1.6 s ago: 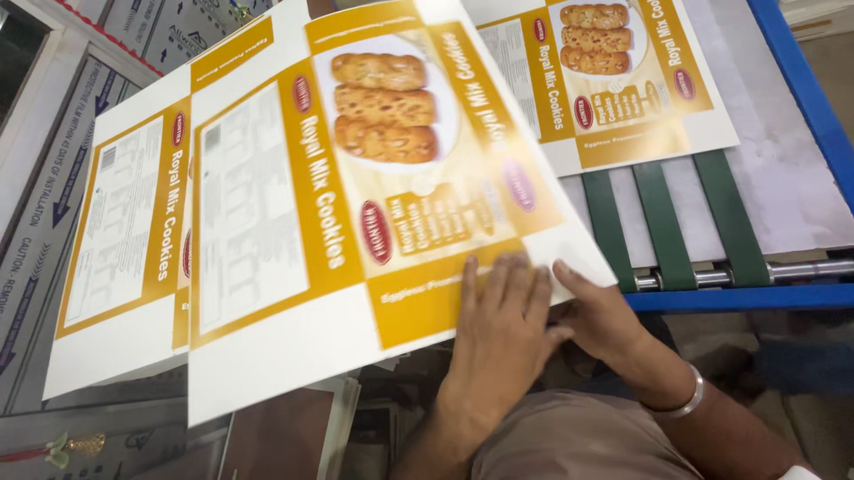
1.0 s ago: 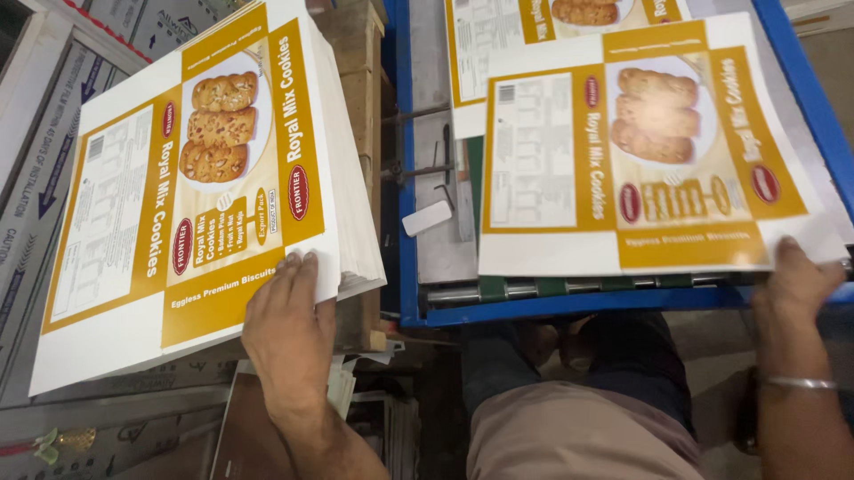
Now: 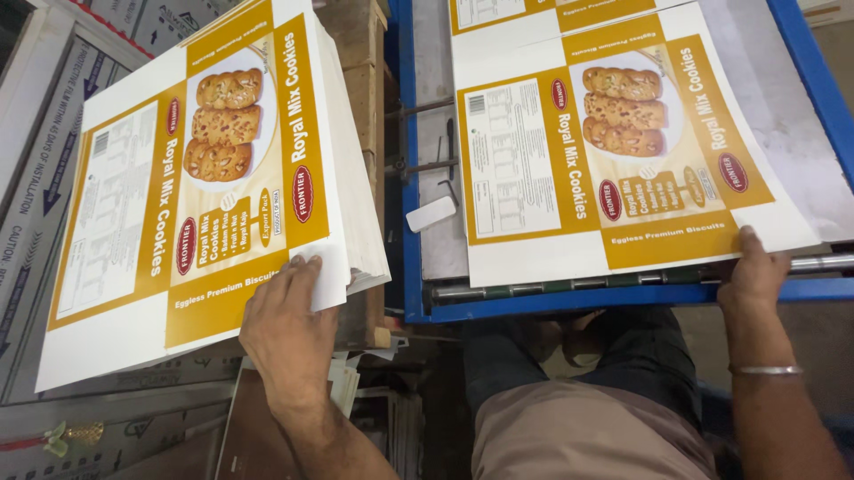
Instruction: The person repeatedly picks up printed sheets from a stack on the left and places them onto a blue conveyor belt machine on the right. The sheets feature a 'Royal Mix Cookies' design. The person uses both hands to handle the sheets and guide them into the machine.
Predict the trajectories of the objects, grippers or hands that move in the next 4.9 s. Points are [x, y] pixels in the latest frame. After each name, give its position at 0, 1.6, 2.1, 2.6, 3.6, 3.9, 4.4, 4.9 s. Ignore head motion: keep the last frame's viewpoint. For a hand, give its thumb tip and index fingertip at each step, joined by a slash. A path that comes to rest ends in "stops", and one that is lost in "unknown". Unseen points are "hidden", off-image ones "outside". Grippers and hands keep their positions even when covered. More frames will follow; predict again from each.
printed cookie box sheet: [624, 149] hidden [534, 49] [534, 49] hidden hidden hidden hidden
printed cookie box sheet: [203, 193] [548, 145] [604, 193] [597, 158] [560, 81] stops
printed cookie box sheet: hidden [152, 226] [152, 226] [179, 185] [154, 205] [287, 213] [565, 146] [606, 202]
printed cookie box sheet: hidden hidden hidden hidden [298, 208] [298, 208] [298, 208] [181, 184]
left hand: [330, 301]/[315, 258] [395, 392]/[346, 342] [324, 284]/[291, 251] [313, 279]/[300, 258] [240, 271]/[232, 234] [527, 316]/[499, 258] [331, 270]/[301, 234] [324, 285]/[299, 246]
right hand: [746, 233]/[759, 232] [684, 209]/[686, 193] [753, 293]/[745, 282] [747, 236]/[736, 223] [624, 241]/[608, 230] [525, 252]/[516, 240] [730, 216]/[750, 195] [770, 310]/[770, 295]

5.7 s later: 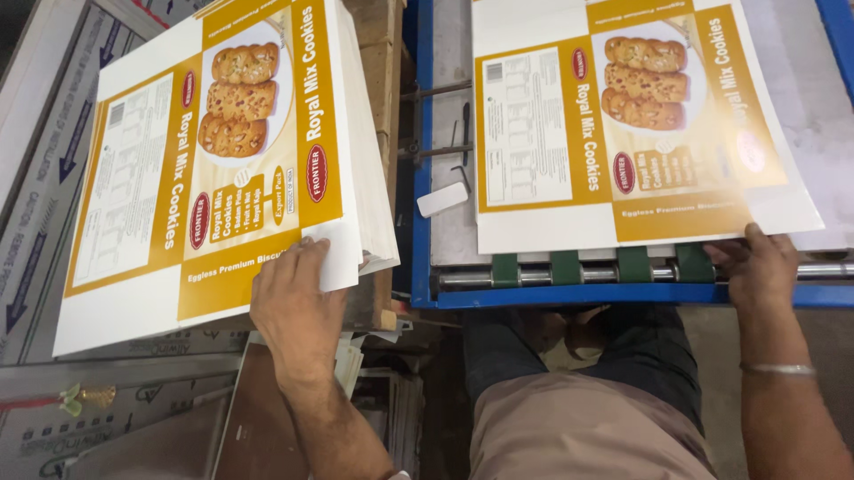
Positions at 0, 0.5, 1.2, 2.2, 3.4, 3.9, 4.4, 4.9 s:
printed cookie box sheet: [634, 120] [628, 79] [628, 79] [628, 79] hidden hidden hidden hidden
printed cookie box sheet: [213, 167] [205, 170] [448, 156] [651, 172] [523, 59] stops
printed cookie box sheet: hidden hidden [156, 192] [215, 165] [325, 187] [602, 150] [603, 198] [610, 175]
printed cookie box sheet: hidden hidden hidden hidden [111, 222] [111, 222] [198, 183] [201, 174]
left hand: [344, 277]/[323, 239] [292, 280]/[281, 239] [468, 313]/[432, 258] [338, 272]/[320, 232] [570, 319]/[541, 250] [345, 252]/[327, 221] [338, 282]/[315, 243] [325, 265]/[306, 235]
right hand: [755, 226]/[752, 217] [680, 250]/[671, 241] [668, 211]/[668, 188] [791, 283]/[818, 271] [586, 237]/[577, 206] [781, 215]/[767, 197] [794, 309]/[794, 296] [775, 279]/[794, 261]

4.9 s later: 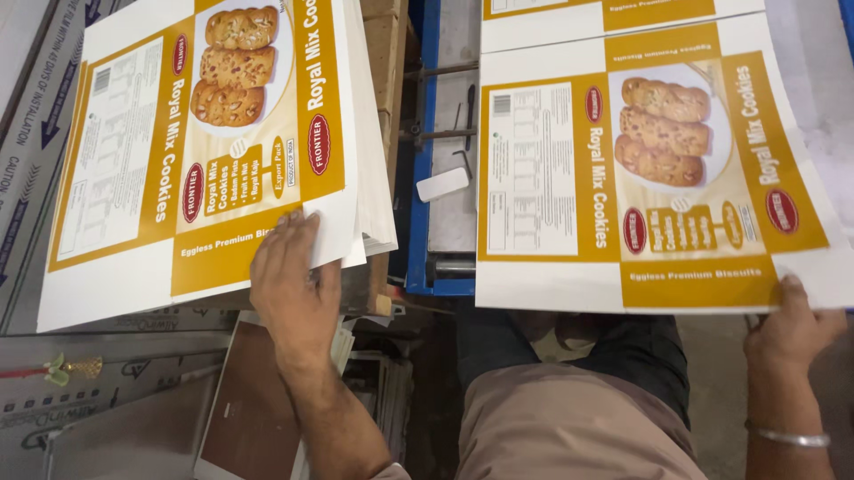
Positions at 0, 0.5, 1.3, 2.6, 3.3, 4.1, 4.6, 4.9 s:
printed cookie box sheet: [654, 167] [665, 98] [665, 98] [665, 98] [665, 98] hidden hidden hidden
printed cookie box sheet: [203, 147] [207, 153] [429, 166] [669, 185] outside stops
printed cookie box sheet: hidden hidden [121, 168] [212, 141] [201, 155] [481, 154] [658, 148] [654, 208]
printed cookie box sheet: hidden hidden hidden hidden hidden [156, 160] [183, 154] [205, 138]
left hand: [332, 249]/[313, 216] [327, 261]/[309, 224] [507, 333]/[481, 268] [320, 247]/[314, 222] [333, 269]/[312, 230] [474, 283]/[433, 222] [353, 223]/[324, 206] [350, 242]/[323, 209]
right hand: [785, 281]/[806, 264] [747, 257]/[739, 249] [652, 219]/[647, 191] [806, 319]/[814, 306] [718, 270]/[702, 266] [692, 221]/[701, 193] [809, 256]/[797, 239] [794, 339]/[817, 317]

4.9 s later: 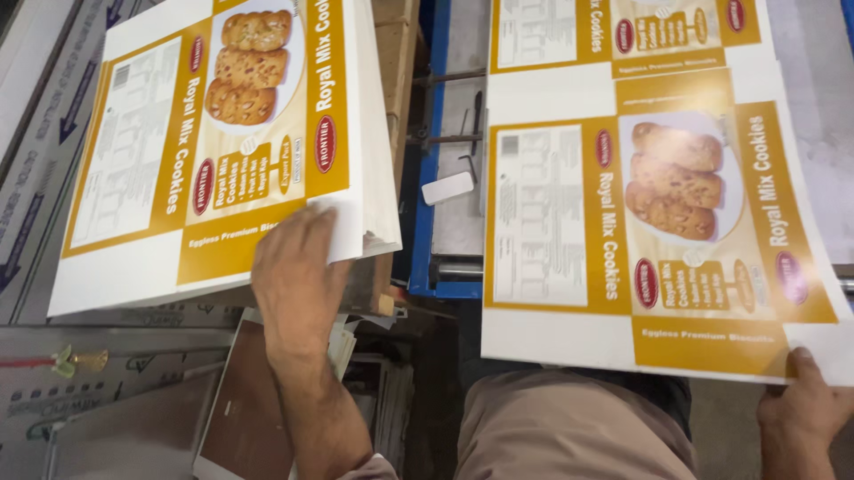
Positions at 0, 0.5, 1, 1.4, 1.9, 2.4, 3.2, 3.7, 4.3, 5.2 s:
printed cookie box sheet: [660, 220] [687, 196] [698, 132] [698, 132] [698, 132] [698, 132] [698, 132] hidden hidden hidden
printed cookie box sheet: [216, 140] [219, 143] [216, 149] [201, 157] [451, 195] [683, 156] [674, 194] [666, 126] stops
printed cookie box sheet: hidden hidden hidden hidden [150, 168] [205, 151] [213, 135] [213, 137] [211, 155] [664, 156]
printed cookie box sheet: hidden hidden hidden hidden hidden hidden hidden hidden [75, 214] [195, 149]
left hand: [356, 245]/[331, 211] [341, 245]/[321, 222] [339, 266]/[323, 228] [298, 245]/[292, 200] [488, 327]/[454, 266] [344, 242]/[326, 212] [340, 248]/[324, 216] [339, 266]/[325, 222] [309, 231]/[300, 197] [323, 227]/[312, 215]
right hand: [797, 350]/[820, 328] [800, 306]/[819, 291] [736, 293]/[722, 285] [673, 272]/[653, 255] [667, 244]/[662, 220] [838, 266]/[830, 247] [812, 313]/[831, 297] [752, 283]/[740, 275] [658, 270]/[636, 249] [805, 261]/[827, 253]

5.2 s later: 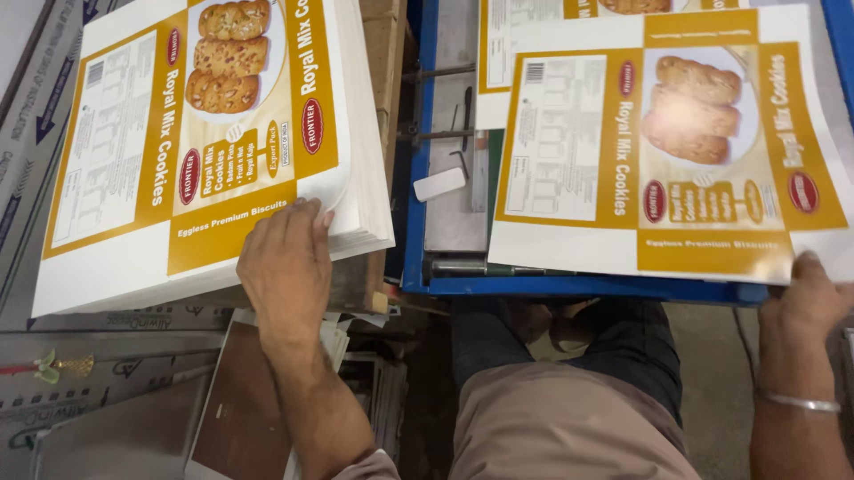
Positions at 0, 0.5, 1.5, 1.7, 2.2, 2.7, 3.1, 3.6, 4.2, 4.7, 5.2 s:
printed cookie box sheet: [667, 147] [662, 204] [678, 94] [678, 94] [678, 94] [678, 94] [678, 94] [678, 94] hidden hidden hidden
printed cookie box sheet: [198, 133] [210, 118] [205, 132] [203, 134] [394, 154] [658, 132] [644, 196] [668, 165] [667, 95] stops
printed cookie box sheet: hidden hidden hidden [337, 179] [337, 179] [198, 131] [199, 121] [215, 115] [214, 122] [298, 142] [554, 142]
left hand: [325, 215]/[314, 203] [340, 234]/[319, 196] [298, 243]/[287, 206] [273, 229]/[266, 194] [570, 324]/[552, 255] [348, 226]/[327, 186] [341, 223]/[326, 193] [343, 231]/[325, 201] [333, 249]/[308, 205] [437, 254]/[430, 209] [411, 263]/[370, 210]
right hand: [803, 256]/[825, 248] [791, 354]/[813, 339] [715, 287]/[704, 278] [695, 275]/[682, 263] [581, 249]/[572, 224] [797, 242]/[799, 224] [797, 342]/[801, 332] [784, 290]/[810, 277] [735, 289]/[725, 279] [610, 270]/[584, 240] [740, 228]/[755, 207]

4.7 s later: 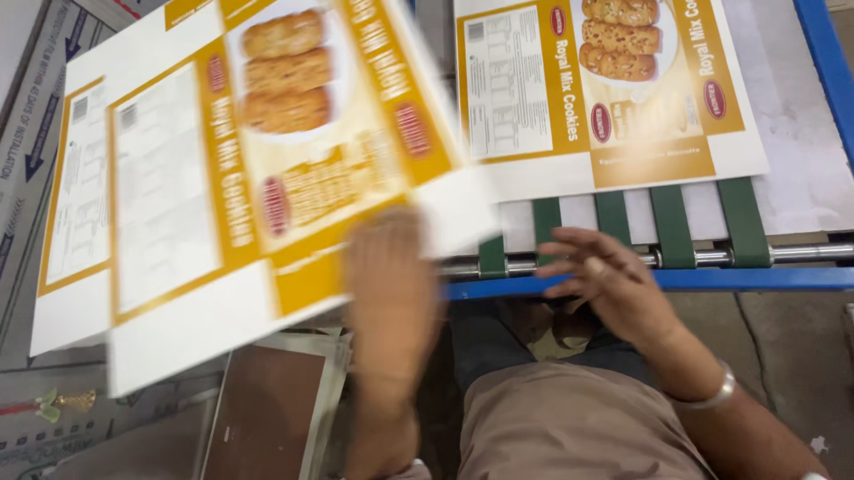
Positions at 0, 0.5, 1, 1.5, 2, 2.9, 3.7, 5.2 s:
printed cookie box sheet: [274, 167] [519, 145] [631, 170] [629, 158] [632, 95] [632, 95] [632, 95] hidden
printed cookie box sheet: [73, 200] [73, 200] [186, 154] [194, 147] [193, 153] [362, 175] [645, 161] [621, 91]
printed cookie box sheet: hidden hidden hidden hidden hidden [99, 187] [185, 150] [206, 137]
left hand: [421, 262]/[410, 220] [396, 274]/[351, 226] [327, 241]/[308, 217] [319, 249]/[304, 224] [328, 267]/[307, 229] [522, 289]/[510, 237] [315, 246]/[292, 214] [290, 261]/[276, 223]
right hand: [590, 262]/[563, 236] [711, 210]/[723, 189] [804, 288]/[789, 272] [779, 290]/[794, 270] [733, 255]/[721, 250] [547, 263]/[532, 229] [776, 278]/[791, 259] [695, 272]/[684, 261]

